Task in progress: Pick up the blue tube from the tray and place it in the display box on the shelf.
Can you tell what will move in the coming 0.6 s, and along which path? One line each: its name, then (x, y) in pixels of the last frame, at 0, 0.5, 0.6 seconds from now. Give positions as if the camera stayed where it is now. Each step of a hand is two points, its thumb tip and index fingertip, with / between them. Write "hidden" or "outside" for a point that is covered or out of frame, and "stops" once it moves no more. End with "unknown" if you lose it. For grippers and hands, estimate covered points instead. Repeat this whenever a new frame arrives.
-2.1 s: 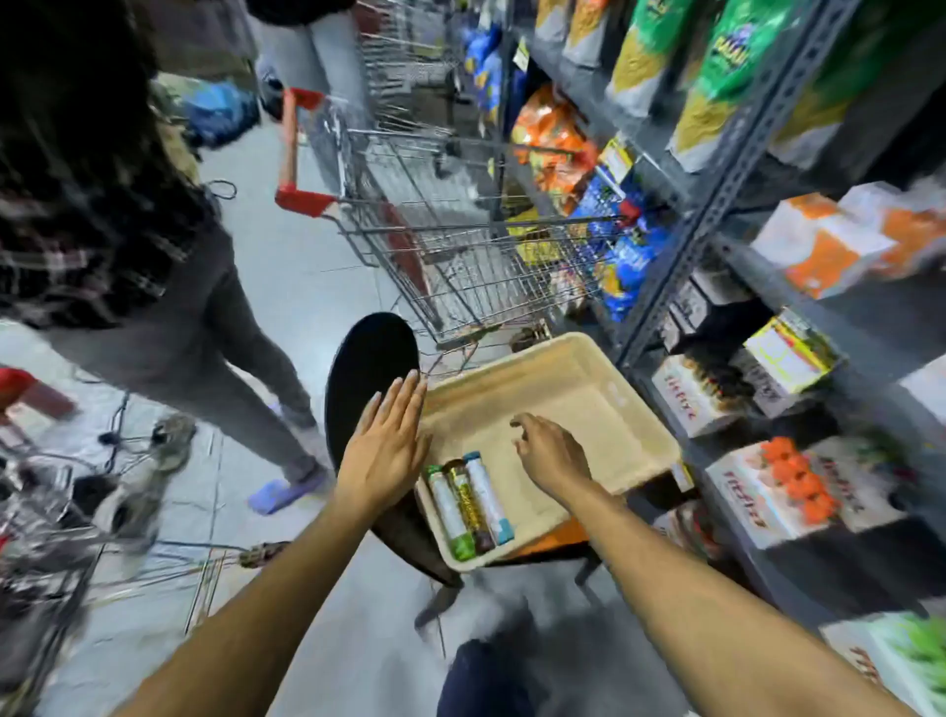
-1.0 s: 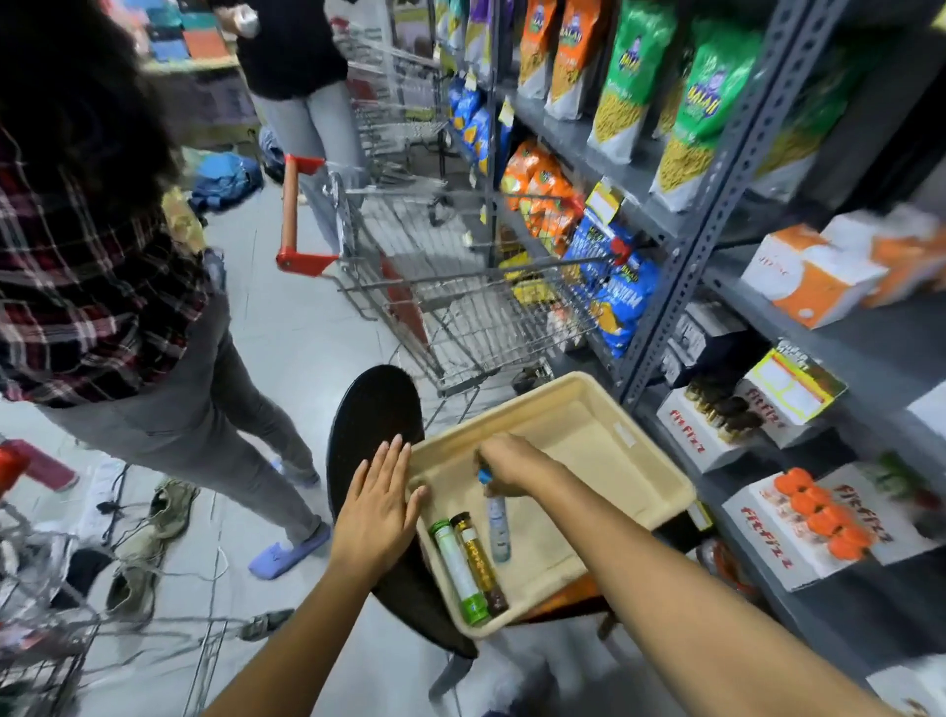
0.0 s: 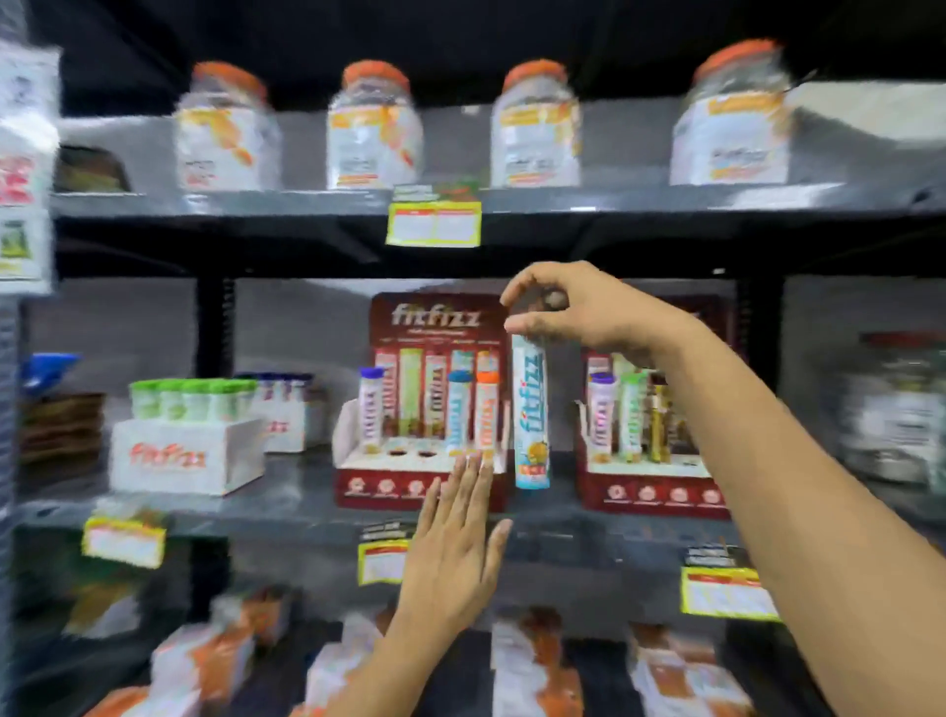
blue Fitfizz tube: (529, 402) (628, 395) (635, 397)
left hand: (502, 521)/(488, 467) (518, 520)/(495, 538) (517, 522)/(491, 550)
right hand: (502, 330)/(502, 310) (609, 337)/(608, 326) (617, 347)/(614, 335)

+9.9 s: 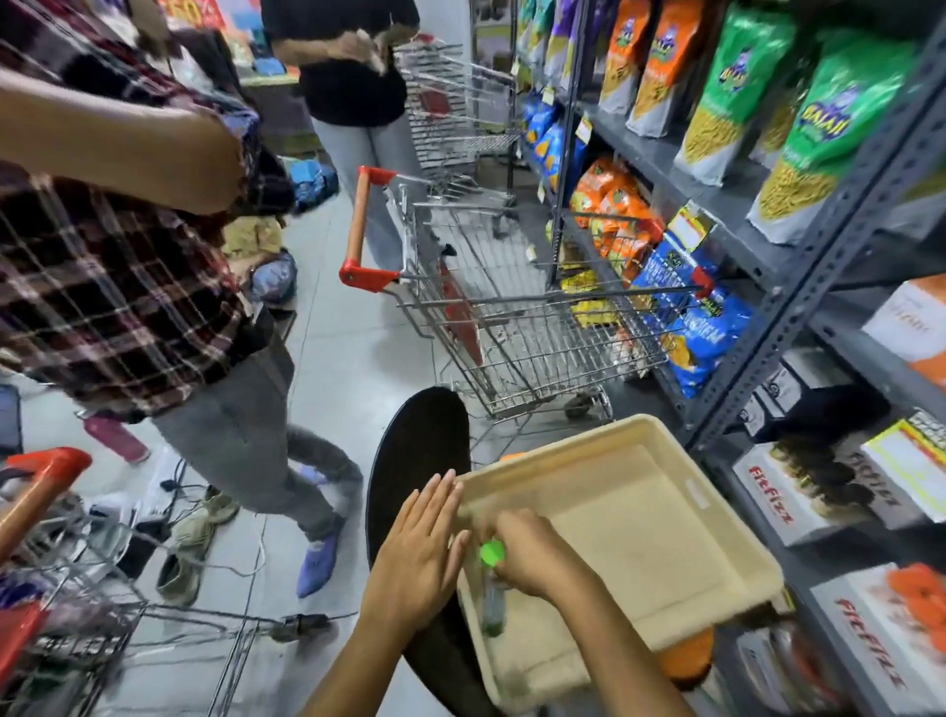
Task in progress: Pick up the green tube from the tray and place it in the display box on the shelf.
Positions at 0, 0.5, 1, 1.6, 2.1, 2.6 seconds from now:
green Fitfizz tube: (492, 588) outside hidden hidden hidden hidden
left hand: (465, 528)/(460, 481) (680, 428)/(668, 389) outside unknown
right hand: (495, 557)/(483, 539) (848, 298)/(894, 286) unknown

